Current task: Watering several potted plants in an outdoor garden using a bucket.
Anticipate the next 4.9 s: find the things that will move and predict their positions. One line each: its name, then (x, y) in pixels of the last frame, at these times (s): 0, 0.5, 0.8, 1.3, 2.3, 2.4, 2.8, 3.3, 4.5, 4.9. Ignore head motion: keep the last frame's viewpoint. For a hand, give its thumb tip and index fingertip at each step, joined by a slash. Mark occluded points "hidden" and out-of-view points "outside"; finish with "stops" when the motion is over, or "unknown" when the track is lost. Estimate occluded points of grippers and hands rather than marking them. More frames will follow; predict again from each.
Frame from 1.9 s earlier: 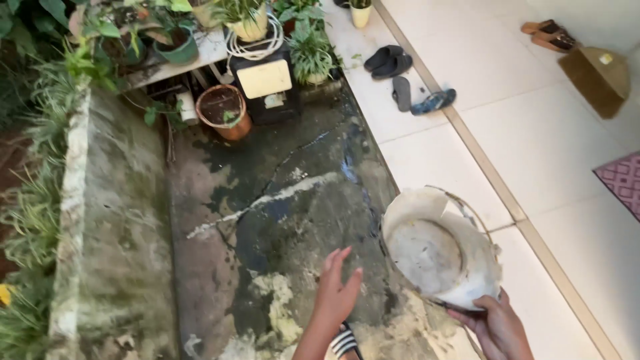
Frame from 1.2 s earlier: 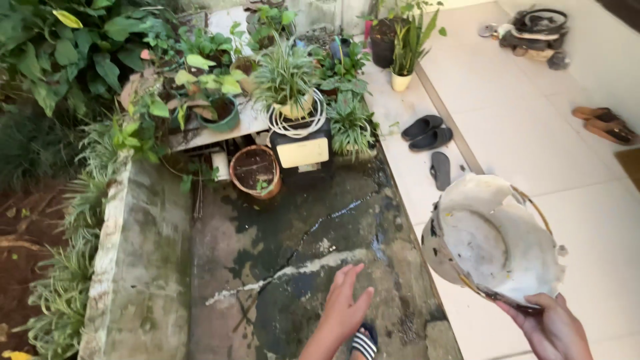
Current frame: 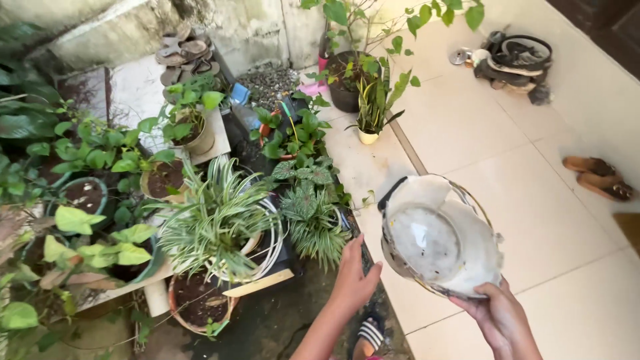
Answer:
white plastic bucket with broken rim and yellow handle: (441, 236) (425, 143) (427, 104) (422, 87) (414, 88) (411, 85) (410, 86) (399, 77) (406, 26) (398, 29)
left hand: (379, 264)/(360, 236) (369, 169)/(357, 154) (379, 129)/(368, 117) (374, 96)/(364, 90) (369, 75)/(358, 78) (368, 73)/(357, 75) (364, 75)/(351, 77) (360, 77)/(347, 78) (399, 27)/(384, 14) (408, 25)/(404, 23)
right hand: (477, 283)/(479, 264) (456, 172)/(457, 163) (456, 126)/(455, 122) (448, 97)/(447, 94) (436, 81)/(432, 86) (432, 77)/(427, 82) (430, 78)/(430, 84) (420, 69)/(420, 70) (421, 16)/(422, 20) (422, 35)/(422, 39)

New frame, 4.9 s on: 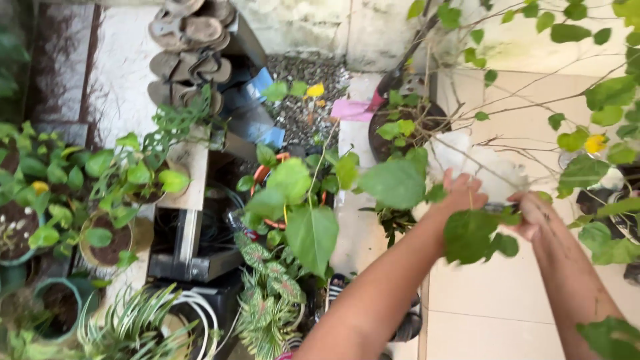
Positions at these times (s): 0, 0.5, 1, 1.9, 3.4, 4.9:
white plastic bucket with broken rim and yellow handle: (477, 180) (475, 177) (419, 163) (458, 129) (358, 231) outside
left hand: (483, 218)/(482, 202) (477, 164)/(472, 162) (457, 139)/(457, 125) (337, 304)/(321, 262) (315, 322)/(307, 299) outside
right hand: (511, 195)/(508, 197) (503, 191)/(540, 166) (461, 158)/(467, 134) (521, 103)/(526, 98) (373, 254)/(377, 237) outside

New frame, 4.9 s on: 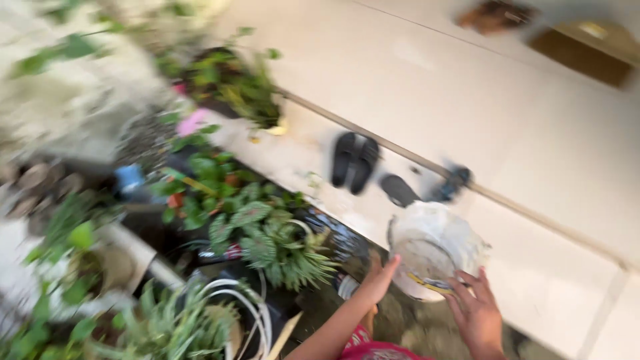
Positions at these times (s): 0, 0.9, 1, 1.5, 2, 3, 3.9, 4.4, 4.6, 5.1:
white plastic bucket with broken rim and yellow handle: (436, 250) outside outside outside outside outside outside outside outside hidden
left hand: (397, 257)/(377, 250) outside outside outside outside outside outside outside unknown
right hand: (448, 295)/(451, 280) outside outside outside outside outside outside outside outside outside

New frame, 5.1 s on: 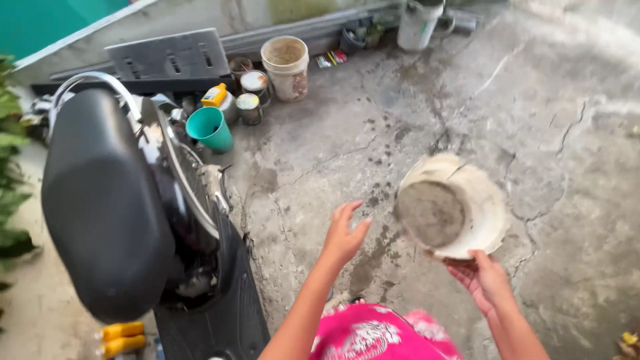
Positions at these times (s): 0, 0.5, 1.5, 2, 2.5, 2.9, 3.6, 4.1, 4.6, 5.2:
white plastic bucket with broken rim and yellow handle: (451, 208) (515, 119) (510, 4) outside outside outside outside (424, 0) outside outside
left hand: (369, 222)/(360, 202) (432, 119)/(424, 110) (456, 1)/outside outside outside outside outside stops
right hand: (472, 249)/(463, 249) (530, 144)/(522, 148) (520, 17)/(516, 24) outside outside outside outside outside outside outside

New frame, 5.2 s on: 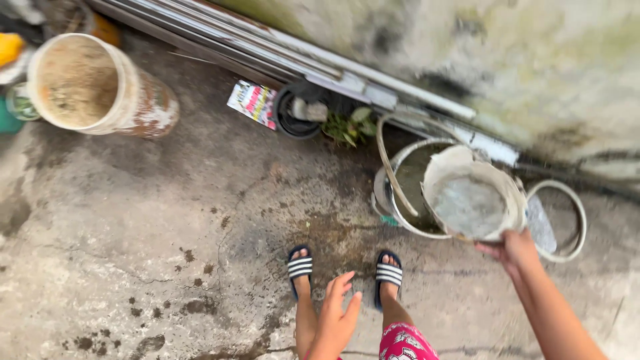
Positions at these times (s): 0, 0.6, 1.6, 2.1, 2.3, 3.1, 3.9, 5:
white plastic bucket with broken rim and yellow handle: (472, 196) (335, 190) outside outside outside outside outside outside
left hand: (358, 296)/(351, 273) (268, 321)/(258, 302) outside outside outside outside outside outside
right hand: (500, 231)/(504, 213) (385, 232)/(378, 196) outside outside outside outside outside outside

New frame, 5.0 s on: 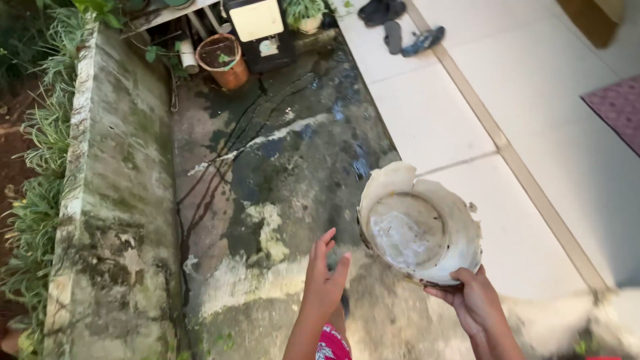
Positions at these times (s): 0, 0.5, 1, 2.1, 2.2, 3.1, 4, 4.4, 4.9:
white plastic bucket with broken rim and yellow handle: (420, 224) (368, 74) outside outside outside outside outside outside outside
left hand: (348, 255)/(333, 231) (330, 101)/(312, 102) outside outside outside outside outside outside outside
right hand: (454, 274)/(454, 255) (396, 97)/(401, 93) outside outside outside outside outside outside outside

